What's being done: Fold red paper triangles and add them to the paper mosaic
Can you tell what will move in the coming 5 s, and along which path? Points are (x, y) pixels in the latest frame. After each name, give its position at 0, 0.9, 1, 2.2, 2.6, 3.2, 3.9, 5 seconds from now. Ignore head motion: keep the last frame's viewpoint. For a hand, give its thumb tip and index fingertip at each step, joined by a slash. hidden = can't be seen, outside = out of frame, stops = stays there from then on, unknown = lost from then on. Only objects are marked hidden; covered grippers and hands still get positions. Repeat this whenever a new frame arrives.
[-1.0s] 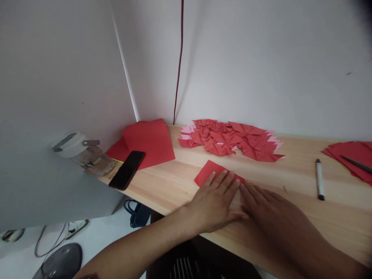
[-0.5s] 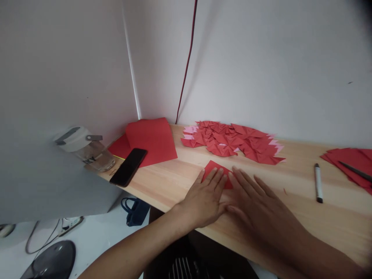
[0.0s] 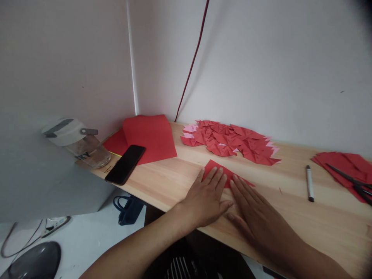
folded red paper: (224, 174) (218, 175) (218, 175) (225, 180) (225, 182) (226, 183) (223, 181) (240, 191)
left hand: (234, 203)/(227, 176) (235, 206)/(230, 187) (235, 208)/(230, 185) (213, 210)/(220, 191) (212, 207)/(219, 192) (240, 233)/(238, 204) (224, 217)/(227, 198) (225, 202)/(231, 190)
right hand: (230, 212)/(235, 183) (227, 191)/(221, 168) (227, 192)/(222, 169) (219, 222)/(217, 190) (237, 230)/(240, 197) (242, 241)/(238, 210) (227, 210)/(229, 186) (251, 265)/(240, 232)

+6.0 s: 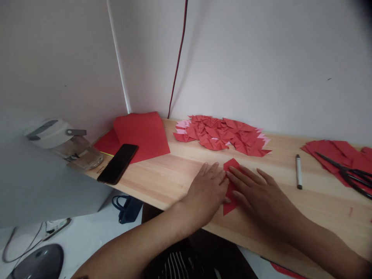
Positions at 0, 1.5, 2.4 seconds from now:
left hand: (231, 199)/(228, 179) (232, 225)/(232, 210) (232, 233)/(231, 214)
right hand: (234, 190)/(228, 174) (232, 200)/(224, 179) (253, 204)/(249, 177)

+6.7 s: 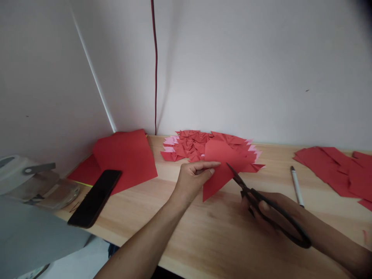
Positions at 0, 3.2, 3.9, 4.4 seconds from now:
folded red paper: (220, 165) (233, 184) (234, 187) (234, 188)
left hand: (215, 170)/(219, 163) (230, 184)/(234, 177) stops
right hand: (255, 201)/(247, 211) (251, 208)/(259, 216) unknown

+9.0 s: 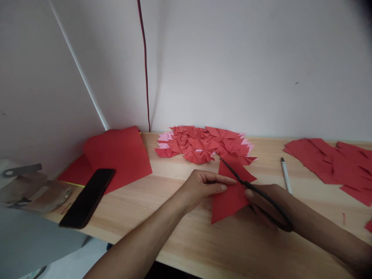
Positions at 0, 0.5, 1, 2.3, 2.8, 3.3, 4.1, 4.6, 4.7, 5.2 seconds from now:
folded red paper: (230, 195) (227, 199) (190, 159) (183, 158) (192, 159) (202, 166) (215, 171) (217, 159) stops
black scissors: hidden hidden (249, 169) (228, 180) (269, 176) (339, 168) stops
red paper offcut strip: hidden (223, 161) (223, 161) (214, 172) hidden hidden hidden hidden hidden hidden
left hand: (232, 189)/(235, 181) (230, 189)/(234, 180) (188, 153)/(188, 148) (182, 154)/(181, 151) (190, 156)/(180, 155) (203, 163)/(189, 159) (217, 172)/(211, 158) (220, 171)/(209, 165) (220, 170)/(209, 169) (216, 169)/(208, 172)

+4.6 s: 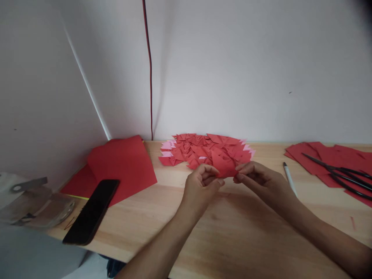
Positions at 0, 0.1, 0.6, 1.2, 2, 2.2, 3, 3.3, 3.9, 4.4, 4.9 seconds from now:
left hand: (228, 179)/(215, 173) (227, 177)/(216, 177) (223, 176)/(215, 180) (225, 174)/(214, 178) (222, 175)/(216, 174) (222, 175)/(216, 173) (222, 175)/(215, 171) (228, 179)/(221, 176) (229, 177)/(216, 180) (221, 172)/(218, 173) (221, 175)/(219, 174)
right hand: (237, 174)/(239, 180) (238, 175)/(239, 180) (237, 174)/(240, 183) (237, 176)/(242, 184) (236, 175)/(241, 182) (236, 176)/(242, 182) (234, 180)/(239, 185) (235, 181)/(238, 185) (233, 180)/(242, 191) (234, 180)/(237, 187) (238, 172)/(234, 183)

